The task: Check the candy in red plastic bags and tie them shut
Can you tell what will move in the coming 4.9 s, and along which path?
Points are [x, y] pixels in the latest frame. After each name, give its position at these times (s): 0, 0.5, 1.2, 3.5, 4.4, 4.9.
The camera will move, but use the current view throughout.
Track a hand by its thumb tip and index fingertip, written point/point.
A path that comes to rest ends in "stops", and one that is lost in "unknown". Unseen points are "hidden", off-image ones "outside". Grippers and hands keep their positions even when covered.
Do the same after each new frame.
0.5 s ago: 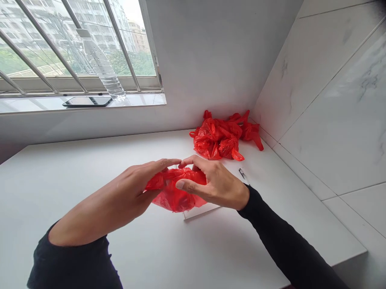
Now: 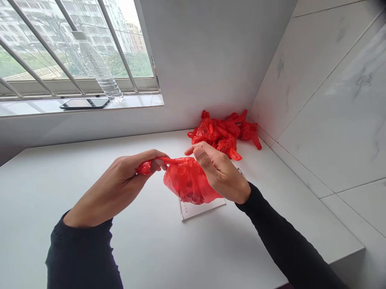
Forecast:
right hand: [197, 152]/[190, 162] [196, 158]/[190, 152] [200, 152]/[197, 153] [244, 148]/[241, 145] [255, 163]/[256, 161] [233, 145]/[235, 147]

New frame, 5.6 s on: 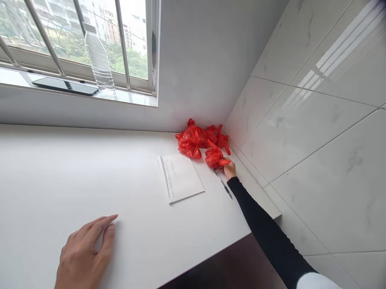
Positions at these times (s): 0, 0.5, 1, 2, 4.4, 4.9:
red plastic candy bag: [214, 157] [209, 159] [201, 164] [203, 167] [206, 167] [207, 178]
black and clear pen: [224, 185] [224, 185] [225, 170] [218, 161] stops
left hand: [112, 227]/[117, 219] [111, 222]/[111, 216] [116, 225]/[117, 219] [155, 175]/[154, 171] [163, 179]/[153, 170] [174, 188]/[168, 176]
right hand: [220, 158]/[220, 157] [221, 158]/[218, 158] [224, 170]/[225, 170] [212, 163]/[212, 158] [208, 170]/[206, 168] [214, 180]/[210, 182]

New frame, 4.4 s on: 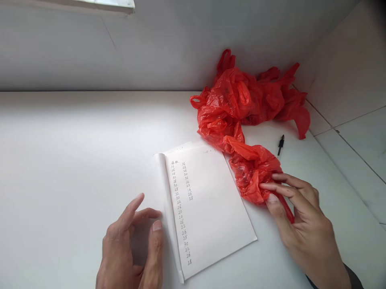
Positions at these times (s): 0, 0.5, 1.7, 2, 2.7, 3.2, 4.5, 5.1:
red plastic candy bag: [255, 172] [264, 213] outside outside outside outside outside outside
left hand: [160, 227]/[138, 196] outside outside outside outside outside unknown
right hand: [271, 199]/[262, 188] outside/[304, 283] outside outside outside outside unknown

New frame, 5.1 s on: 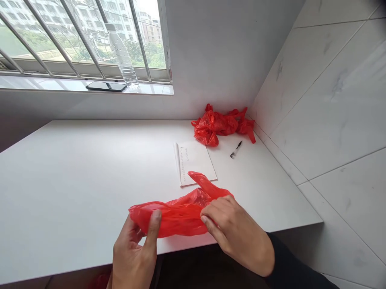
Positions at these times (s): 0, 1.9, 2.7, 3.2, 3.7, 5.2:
red plastic candy bag: [183, 216] [192, 222] [194, 224] [185, 234] [198, 239] [203, 239]
left hand: [164, 211]/[157, 210] [157, 220]/[159, 224] [153, 231]/[151, 225] [153, 238]/[156, 254] [205, 257]/[186, 211] unknown
right hand: [207, 217]/[205, 225] [223, 217]/[211, 211] [227, 195]/[221, 172] [235, 215]/[219, 209] [214, 240]/[202, 238] [206, 222]/[197, 219]

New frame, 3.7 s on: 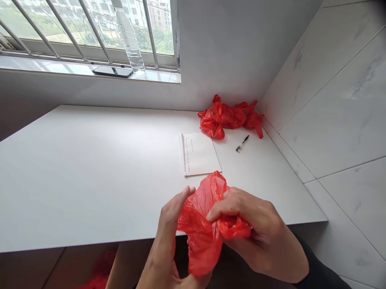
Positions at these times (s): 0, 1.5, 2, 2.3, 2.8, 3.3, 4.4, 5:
red plastic candy bag: [204, 222] [209, 223] [204, 202] [197, 207] [192, 210] [190, 212] [182, 214] [191, 213]
right hand: [220, 225]/[209, 222] [212, 207]/[204, 203] [204, 220]/[198, 181] [203, 199]/[192, 182] [197, 211]/[201, 209] [193, 208]/[186, 197] [189, 204]/[182, 190] [198, 188]/[201, 191]

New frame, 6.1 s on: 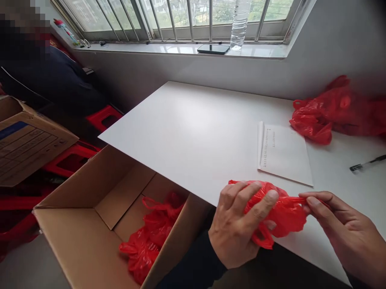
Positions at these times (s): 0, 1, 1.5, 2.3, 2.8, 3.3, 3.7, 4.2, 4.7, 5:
red plastic candy bag: [312, 124] [312, 124] [312, 124] [313, 119] [310, 125] [285, 141] [286, 143] [288, 137] [289, 135] [282, 137]
right hand: [308, 202]/[300, 197] [287, 204]/[278, 197] [328, 150]/[312, 149] [352, 128]/[336, 129] [343, 129]/[328, 129] [330, 130]/[319, 140] [318, 133]/[313, 133] [331, 133]/[335, 129] [364, 134]/[376, 128] [302, 138]/[300, 127]

